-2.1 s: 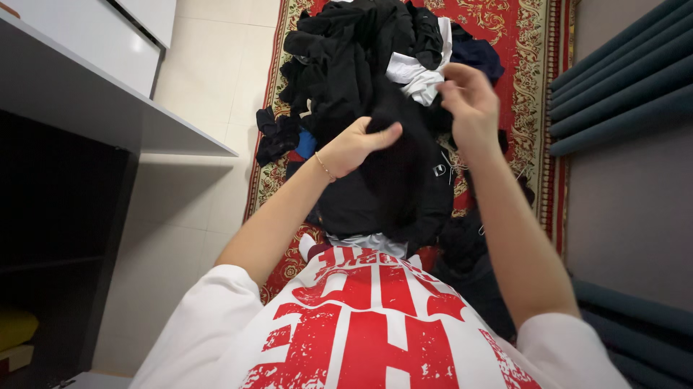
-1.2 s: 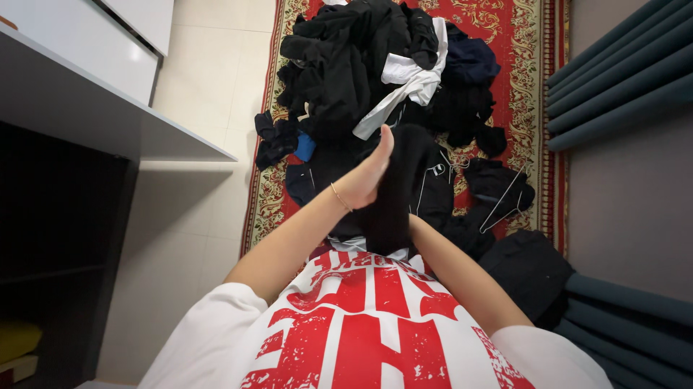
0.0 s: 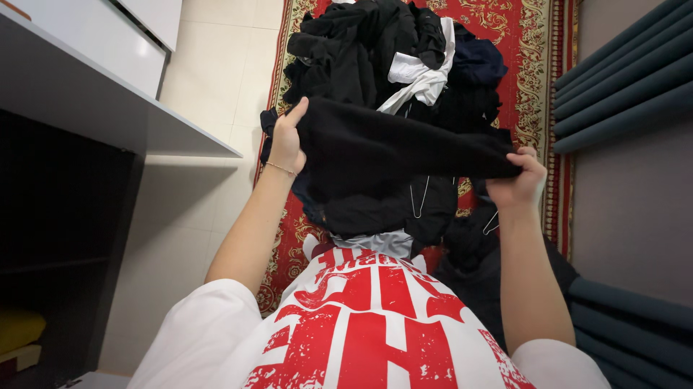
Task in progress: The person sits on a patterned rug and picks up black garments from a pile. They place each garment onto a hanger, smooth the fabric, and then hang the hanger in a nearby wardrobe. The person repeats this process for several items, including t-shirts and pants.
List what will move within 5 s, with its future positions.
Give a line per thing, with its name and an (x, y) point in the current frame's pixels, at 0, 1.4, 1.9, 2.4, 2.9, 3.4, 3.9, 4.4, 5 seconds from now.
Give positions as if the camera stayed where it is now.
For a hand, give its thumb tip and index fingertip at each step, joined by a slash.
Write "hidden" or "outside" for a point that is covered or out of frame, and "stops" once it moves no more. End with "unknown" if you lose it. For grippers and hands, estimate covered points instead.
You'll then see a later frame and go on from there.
black T-shirt with small chest logo: (390, 149) (373, 153) (359, 172) (410, 145) (382, 164) (375, 164) (395, 179) (397, 147) (363, 198)
left hand: (304, 100)/(318, 101) (326, 112)/(317, 125) (395, 123)/(376, 137) (369, 178)/(364, 167) (353, 118)/(343, 132) (386, 150)/(382, 122) (382, 177)/(383, 167) (341, 145)/(342, 134) (318, 195)/(316, 196)
right hand: (510, 158)/(523, 150) (479, 137)/(485, 126) (378, 121)/(383, 104) (476, 71)/(462, 51) (487, 95)/(477, 87) (381, 132)/(382, 118) (408, 183)/(408, 164) (458, 153)/(458, 137) (414, 236)/(418, 241)

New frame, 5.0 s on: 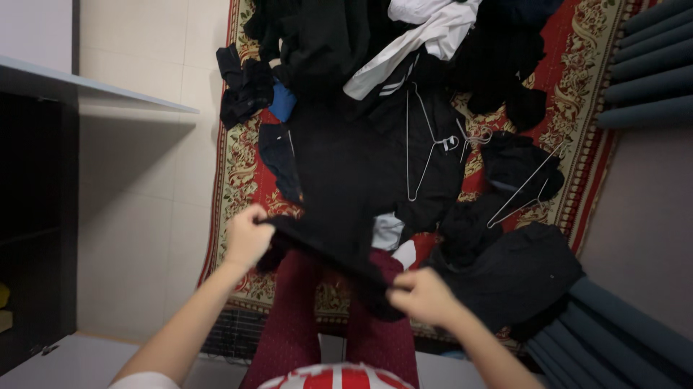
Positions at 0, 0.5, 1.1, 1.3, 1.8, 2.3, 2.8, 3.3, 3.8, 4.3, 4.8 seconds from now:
black T-shirt with small chest logo: (330, 232) (354, 211) (352, 204) (355, 206) (337, 208) (295, 204) (286, 202) (329, 216) (216, 275) (291, 226) (267, 295)
grey wire hanger: (423, 143) (423, 143) (422, 142) (441, 136) (509, 274) outside outside outside outside outside hidden
left hand: (268, 225)/(265, 225) (338, 167)/(337, 163) (353, 167)/(351, 165) (348, 168)/(345, 166) (330, 188)/(318, 186) (300, 166)/(280, 151) (363, 290)/(340, 256) (124, 1)/(158, 37) unknown
right hand: (394, 297)/(399, 301) (408, 196)/(412, 195) (430, 146)/(427, 153) (436, 164)/(440, 175) (509, 245)/(498, 242) (448, 291)/(439, 283) (452, 192)/(448, 197) (605, 202)/(583, 214) (537, 205)/(523, 232) (513, 171)/(475, 205) (485, 223)/(496, 218)

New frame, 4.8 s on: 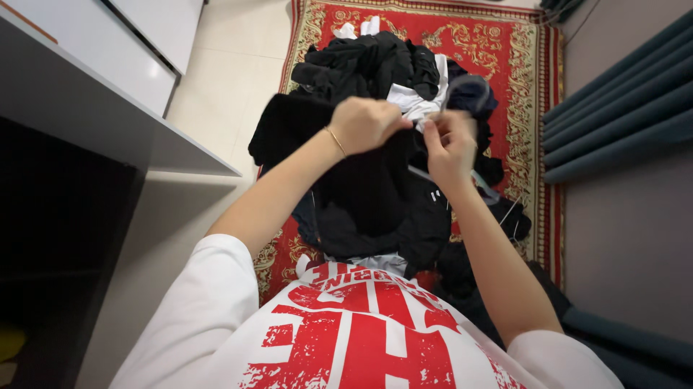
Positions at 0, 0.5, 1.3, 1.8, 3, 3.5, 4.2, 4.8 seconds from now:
black T-shirt with small chest logo: (352, 168) (345, 166) (356, 196) (364, 186) (367, 183) (375, 207) (372, 200) (368, 191)
grey wire hanger: (439, 151) (438, 157) (348, 156) (386, 148) (406, 140) (390, 158) (384, 157) (390, 151)
left hand: (410, 125)/(387, 122) (412, 130)/(388, 125) (324, 145)/(311, 137) (346, 132)/(340, 135) (281, 128)/(283, 127) (359, 163)/(356, 161) (353, 160)/(347, 157) (344, 154)/(338, 153)
right hand: (433, 123)/(438, 125) (452, 168)/(451, 163) (459, 189)/(454, 184) (417, 172)/(446, 147) (463, 161)/(469, 181) (437, 172)/(443, 159) (418, 171)/(424, 170) (420, 165)/(421, 154)

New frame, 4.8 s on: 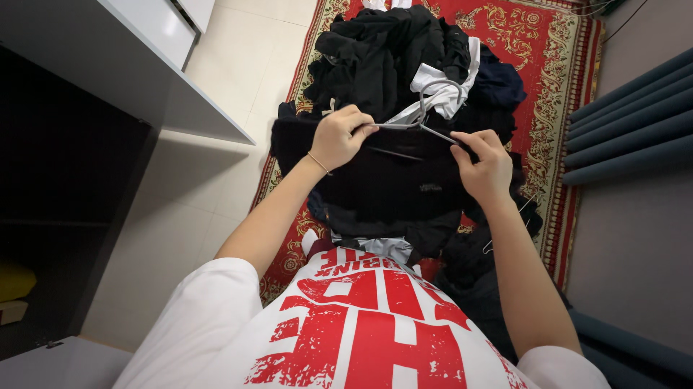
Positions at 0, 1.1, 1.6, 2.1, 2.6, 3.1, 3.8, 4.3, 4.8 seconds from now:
black T-shirt with small chest logo: (384, 173) (330, 155) (283, 123) (323, 73) outside (398, 52) stops
grey wire hanger: (418, 132) (371, 122) (343, 91) (352, 48) (411, 2) (448, 65) stops
left hand: (376, 128)/(370, 126) (286, 92)/(277, 117) (247, 52)/(237, 79) (270, 41)/(254, 35) (371, 14)/(357, 1) (365, 52)/(358, 51) (346, 148)/(344, 150) (379, 196)/(376, 198) (409, 223)/(405, 221)
right hand: (453, 148)/(456, 136) (397, 128)/(408, 126) (365, 101)/(365, 92) (375, 50)/(377, 44) (409, 16)/(409, 18) (431, 85)/(428, 89) (381, 151)/(377, 151) (418, 209)/(416, 212) (453, 224)/(460, 220)

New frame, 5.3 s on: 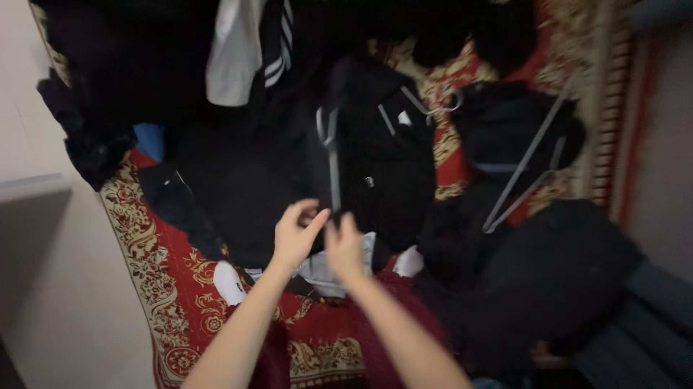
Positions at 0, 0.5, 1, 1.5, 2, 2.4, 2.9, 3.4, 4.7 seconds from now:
black shirt with grey stripe: (292, 173) (156, 261) hidden hidden outside hidden outside outside hidden
grey wire hanger: (330, 151) outside hidden hidden hidden hidden hidden (479, 113) hidden
left hand: (325, 214)/(315, 204) outside/(18, 368) unknown
right hand: (330, 223)/(340, 221) outside unknown

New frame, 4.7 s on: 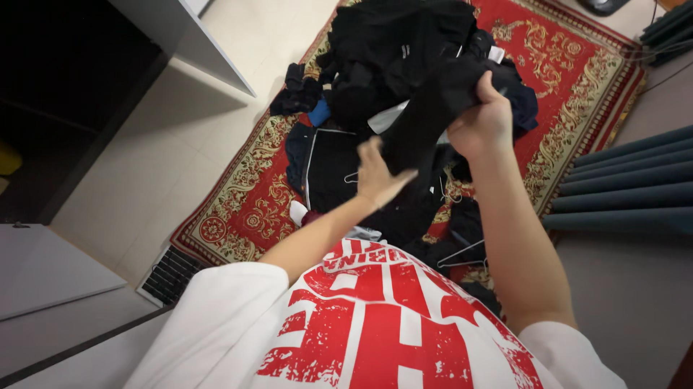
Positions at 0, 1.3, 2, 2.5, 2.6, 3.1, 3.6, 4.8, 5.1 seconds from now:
black shirt with grey stripe: (428, 124) (453, 138) (406, 162) (425, 181) (426, 177) (432, 171) (448, 164) (408, 139) (409, 153)
left hand: (414, 176)/(383, 140) (447, 95)/(463, 104) (424, 99)/(426, 111) (437, 168)/(421, 141) (415, 144)/(413, 132) (433, 125)/(440, 132) (415, 143)/(422, 138) (388, 82)/(416, 103) (325, 104)/(314, 107)
right hand: (490, 69)/(459, 61) (536, 62)/(504, 61) (438, 148)/(434, 151) (464, 112)/(455, 125) (465, 111)/(458, 125) (462, 158)/(463, 142) (479, 128)/(463, 129) (460, 139)/(453, 141) (517, 124)/(499, 124)

